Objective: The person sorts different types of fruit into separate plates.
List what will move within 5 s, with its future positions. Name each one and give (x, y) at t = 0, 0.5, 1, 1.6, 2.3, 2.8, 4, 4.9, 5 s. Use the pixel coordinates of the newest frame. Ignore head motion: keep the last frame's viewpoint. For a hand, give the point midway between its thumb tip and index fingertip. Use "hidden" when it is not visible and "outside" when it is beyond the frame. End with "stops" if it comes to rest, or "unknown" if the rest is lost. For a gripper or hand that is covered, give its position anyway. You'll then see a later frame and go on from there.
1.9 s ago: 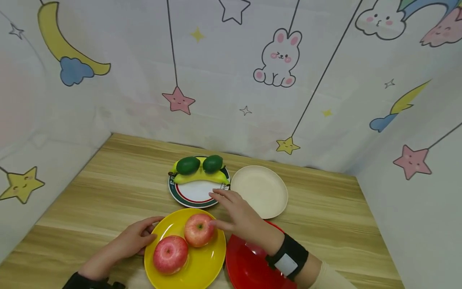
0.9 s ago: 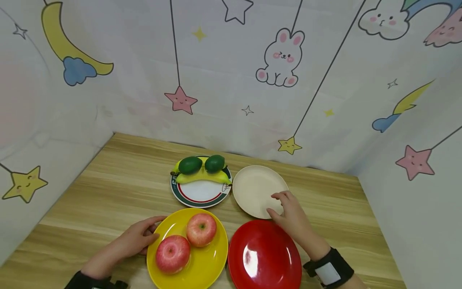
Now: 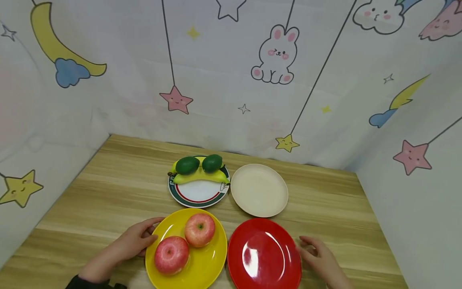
left hand: (160, 227) (160, 227) (160, 227) (159, 227) (157, 215) (174, 182) (194, 159) (200, 165) (200, 166)
right hand: (292, 240) (289, 253) stops

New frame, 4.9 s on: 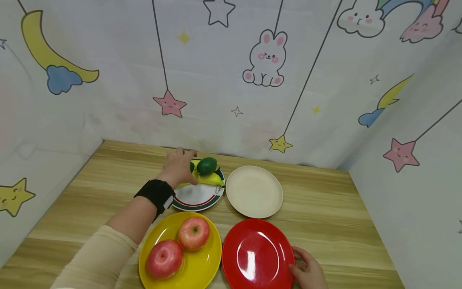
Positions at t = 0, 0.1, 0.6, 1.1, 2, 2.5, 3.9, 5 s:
green lime: (186, 168) (186, 168) (188, 168) (188, 166) (194, 159) (207, 160) (257, 224) (264, 284)
left hand: (195, 168) (195, 169) (192, 169) (190, 169) (197, 162) (210, 164) (258, 231) outside

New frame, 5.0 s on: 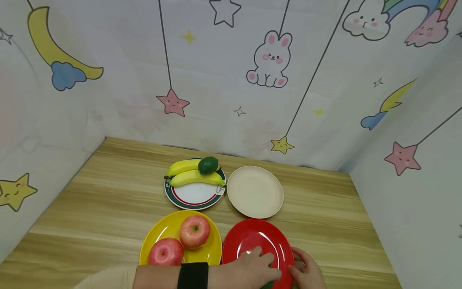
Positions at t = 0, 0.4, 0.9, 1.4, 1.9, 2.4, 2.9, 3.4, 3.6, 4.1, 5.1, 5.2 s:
green lime: (265, 284) (265, 286) hidden hidden hidden hidden (254, 278) stops
left hand: outside outside outside outside outside outside (267, 269) (263, 227) (257, 212) (234, 183) (207, 158) (207, 158)

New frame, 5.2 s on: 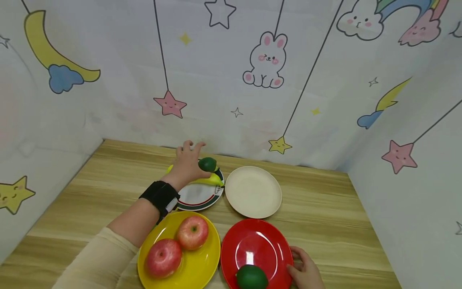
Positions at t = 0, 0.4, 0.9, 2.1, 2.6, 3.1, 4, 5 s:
green lime: (207, 165) (207, 165) (207, 165) (213, 168) (218, 166) (215, 164) (234, 174) (256, 199)
left hand: (205, 159) (210, 161) (214, 165) (214, 173) (219, 170) (217, 168) (234, 178) (256, 203)

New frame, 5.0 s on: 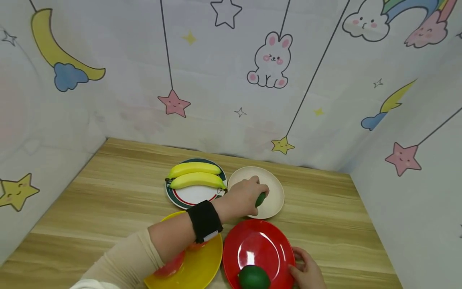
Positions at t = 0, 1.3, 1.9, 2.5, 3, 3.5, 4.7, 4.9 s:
green lime: (258, 198) (278, 252) (276, 255) (271, 253) (269, 252) (264, 250) stops
left hand: (258, 203) (276, 259) (271, 263) (270, 260) (274, 258) (274, 255) (266, 213) unknown

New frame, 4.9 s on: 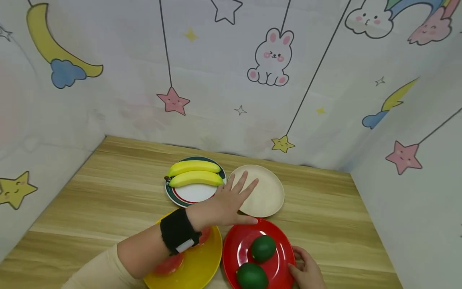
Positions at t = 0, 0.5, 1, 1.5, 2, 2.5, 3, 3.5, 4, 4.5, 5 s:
yellow banana: (196, 177) (196, 177) (196, 177) (196, 177) (196, 177) (201, 179) (201, 178) (202, 178) (205, 183) (203, 177) (201, 175)
right hand: (283, 254) (283, 254) (283, 253) (282, 249) (295, 220) (286, 191) (276, 185) (274, 188) stops

